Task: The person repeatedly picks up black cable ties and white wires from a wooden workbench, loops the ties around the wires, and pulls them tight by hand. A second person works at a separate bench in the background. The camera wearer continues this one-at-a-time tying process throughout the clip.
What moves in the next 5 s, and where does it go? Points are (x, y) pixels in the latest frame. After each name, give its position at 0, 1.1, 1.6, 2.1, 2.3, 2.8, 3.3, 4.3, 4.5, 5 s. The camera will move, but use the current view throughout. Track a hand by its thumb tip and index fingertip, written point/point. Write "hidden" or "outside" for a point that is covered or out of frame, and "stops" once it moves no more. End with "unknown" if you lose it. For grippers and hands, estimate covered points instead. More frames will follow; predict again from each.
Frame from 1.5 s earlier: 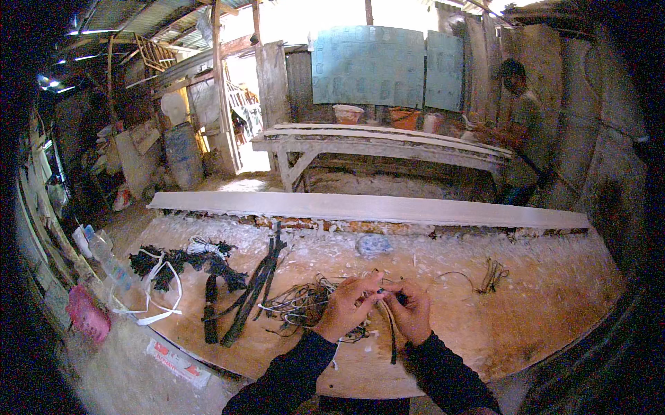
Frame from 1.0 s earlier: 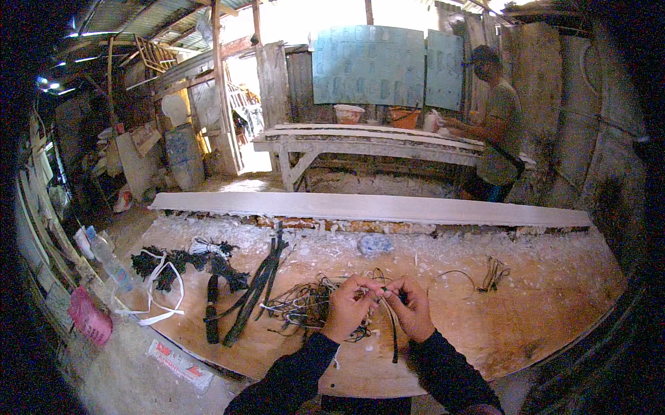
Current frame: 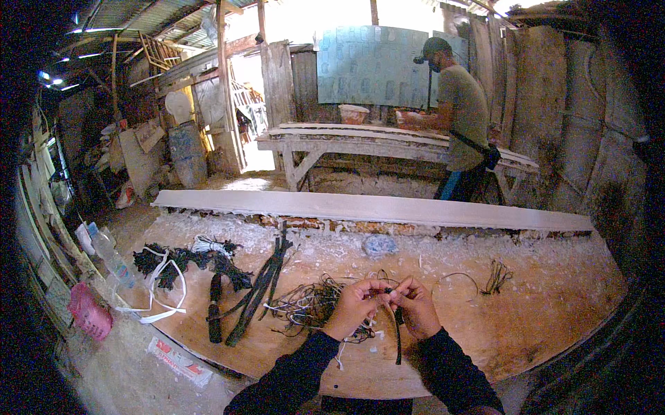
black fraying tie strip: (387, 292) (380, 293) (377, 299) (377, 299) (378, 295) (395, 290) (378, 296) (361, 288) (366, 293) (400, 301)
left hand: (389, 296)/(389, 293) (381, 295)/(384, 290) (377, 304)/(378, 302) (375, 297)/(376, 296) (378, 294)/(379, 282) (383, 301)/(385, 278) (364, 278)/(363, 284) (348, 273)/(345, 268) (353, 276)/(351, 272) (384, 322)/(382, 319)
right hand: (393, 292)/(394, 286) (386, 296)/(395, 289) (384, 310)/(390, 305) (379, 309)/(384, 297) (375, 308)/(378, 288) (407, 281)/(408, 280) (395, 299)/(393, 292) (384, 311)/(382, 307) (379, 319)/(379, 313) (409, 283)/(414, 285)

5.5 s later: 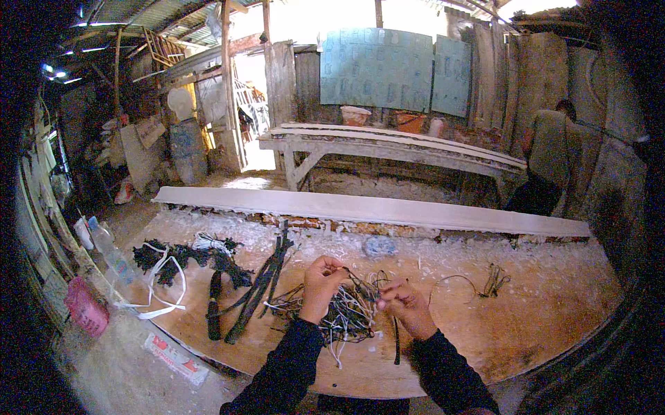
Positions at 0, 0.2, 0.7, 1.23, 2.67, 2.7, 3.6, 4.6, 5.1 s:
black fraying tie strip: (363, 286) (358, 296) (391, 298) (384, 284) (374, 285) (369, 286) (405, 298) (357, 294) (365, 303)
left hand: (348, 271)/(342, 270) (350, 274)/(345, 271) (378, 307)/(375, 304) (363, 281)/(358, 281) (358, 282)/(352, 284) (353, 279)/(348, 280) (395, 317)/(393, 313) (349, 274)/(348, 275) (361, 280)/(360, 279)
right hand: (382, 306)/(381, 303) (373, 324)/(368, 318) (400, 289)/(405, 288) (399, 288)/(401, 285) (393, 298)/(395, 295) (387, 301)/(389, 299) (412, 278)/(421, 280) (370, 324)/(359, 317) (371, 330)/(369, 323)

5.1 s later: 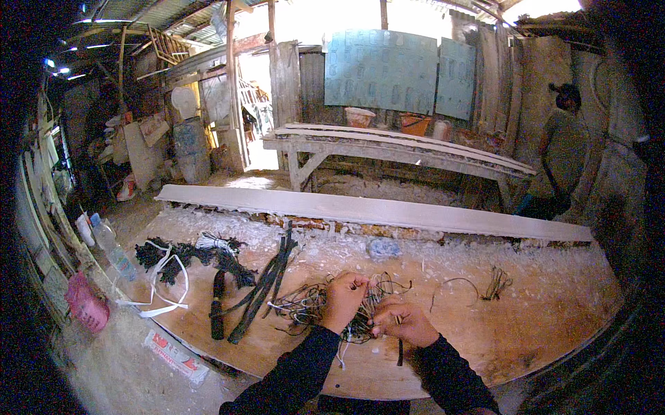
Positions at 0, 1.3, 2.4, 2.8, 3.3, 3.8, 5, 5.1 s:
black fraying tie strip: (369, 304) (404, 293) (359, 300) (398, 292) (406, 303) (358, 287) hidden hidden
flat black tie strip: (400, 344) (400, 344) (400, 344) (400, 344) (400, 344) (400, 344) (382, 281) (371, 273)
left hand: (365, 282)/(364, 281) (398, 313)/(390, 314) (353, 276)/(354, 275) (383, 306)/(381, 306) (400, 326)/(397, 330) (335, 271)/(331, 271) (360, 278)/(364, 270) (346, 269)/(350, 264)
right hand: (375, 331)/(373, 324) (412, 280)/(414, 282) (367, 320)/(374, 318) (414, 284)/(413, 283) (416, 285)/(415, 285) (385, 303)/(389, 294) (391, 294)/(398, 297) (393, 291)/(396, 299)

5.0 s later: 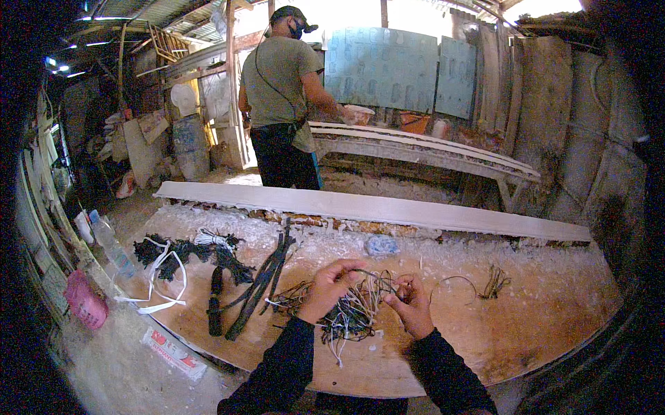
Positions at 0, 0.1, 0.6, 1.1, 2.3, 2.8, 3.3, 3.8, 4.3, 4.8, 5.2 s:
flat black tie strip: (379, 278) (368, 269) (376, 264) (394, 261) (390, 234) (399, 241) (379, 235) (370, 234) (371, 236) (374, 243) (374, 245)
left hand: (358, 276)/(362, 268) (344, 266)/(347, 261) (334, 262)/(336, 259) (332, 270)/(330, 265) (379, 291)/(379, 297) stops
right hand: (389, 291)/(395, 294) (391, 288)/(393, 296) (438, 271)/(430, 273) (455, 266)/(453, 255) (384, 297)/(390, 297) (384, 300)/(387, 295) (382, 301)/(386, 299) (382, 301)/(383, 299) (382, 307)/(379, 298) stops

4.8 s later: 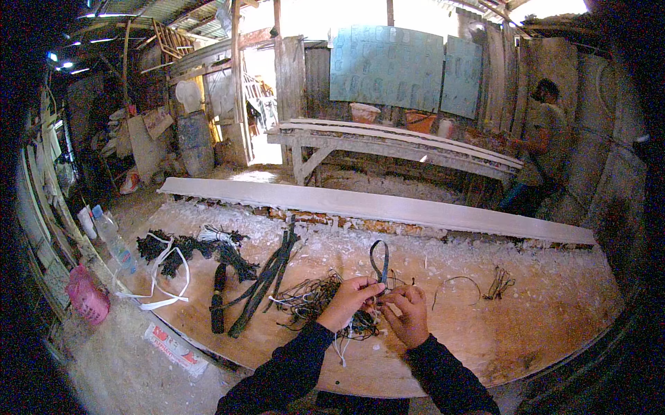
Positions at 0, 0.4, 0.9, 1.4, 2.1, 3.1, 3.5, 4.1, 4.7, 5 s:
flat black tie strip: (379, 242) (380, 244) (357, 245) (352, 247) (387, 257) (400, 253) (414, 281) (424, 275) (388, 296) (390, 290)
left hand: (382, 286)/(382, 292) (382, 286)/(384, 291) (383, 287)/(385, 293) (382, 286)/(382, 290) (385, 292)/(377, 293) (382, 291)/(383, 290) (382, 293)/(381, 288) (382, 294)/(382, 286) (385, 299)/(380, 287) (388, 297)/(378, 280)
right hand: (384, 308)/(384, 299) (383, 306)/(385, 300) (393, 298)/(395, 296) (392, 295)/(391, 289) (392, 296)/(387, 299) (397, 298)/(398, 295) (387, 309)/(386, 296) (391, 305)/(389, 298) (392, 294)/(390, 295) (392, 294)/(392, 295)

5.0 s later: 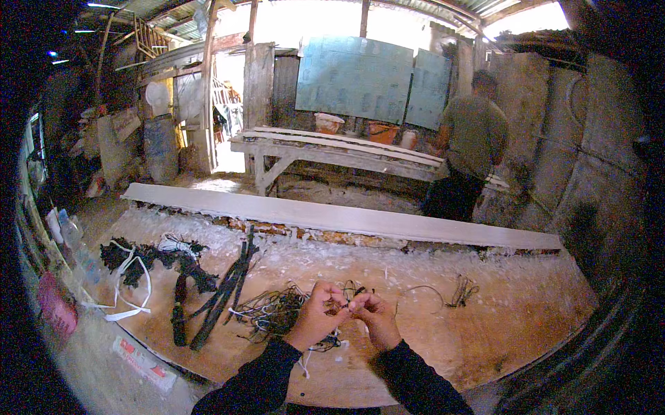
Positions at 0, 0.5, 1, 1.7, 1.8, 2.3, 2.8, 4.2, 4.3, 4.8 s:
flat black tie strip: (350, 302) (380, 282) (380, 281) (371, 281) (369, 281) (355, 300) (352, 298) (347, 307) (346, 308) (354, 322)
left hand: (348, 309)/(338, 292) (345, 305)/(334, 280) (346, 308)/(336, 278) (348, 310)/(341, 284) (348, 309)/(340, 284) (350, 306)/(345, 292) (347, 303)/(348, 296) (346, 311)/(346, 310) (346, 314)/(347, 313) (349, 332)/(355, 328)
right hand: (352, 305)/(353, 306) (352, 307)/(355, 301) (354, 311)/(356, 303) (352, 310)/(359, 306) (353, 311)/(360, 307) (356, 307)/(357, 308) (356, 303)/(353, 303) (351, 312)/(350, 306) (351, 315)/(350, 310) (361, 328)/(362, 321)

